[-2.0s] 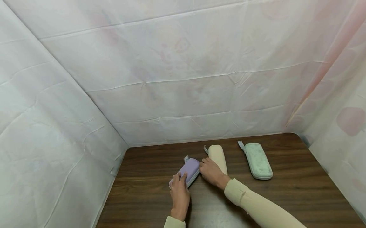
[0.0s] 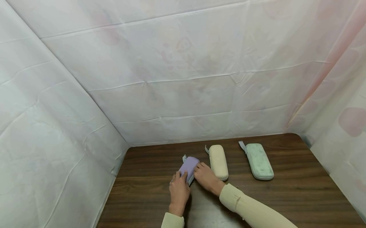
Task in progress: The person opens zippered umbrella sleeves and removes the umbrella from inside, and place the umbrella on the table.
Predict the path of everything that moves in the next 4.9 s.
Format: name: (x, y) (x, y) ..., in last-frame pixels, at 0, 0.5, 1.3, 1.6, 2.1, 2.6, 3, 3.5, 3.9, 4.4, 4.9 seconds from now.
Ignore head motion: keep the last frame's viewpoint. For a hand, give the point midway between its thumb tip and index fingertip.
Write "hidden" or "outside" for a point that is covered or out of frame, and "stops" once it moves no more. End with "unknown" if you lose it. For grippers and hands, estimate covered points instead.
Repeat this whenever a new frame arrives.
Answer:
right hand: (196, 176) (196, 176) (195, 178) (194, 179) (193, 179) (193, 179) (193, 180) (193, 181) (194, 182) (195, 185) (195, 187)

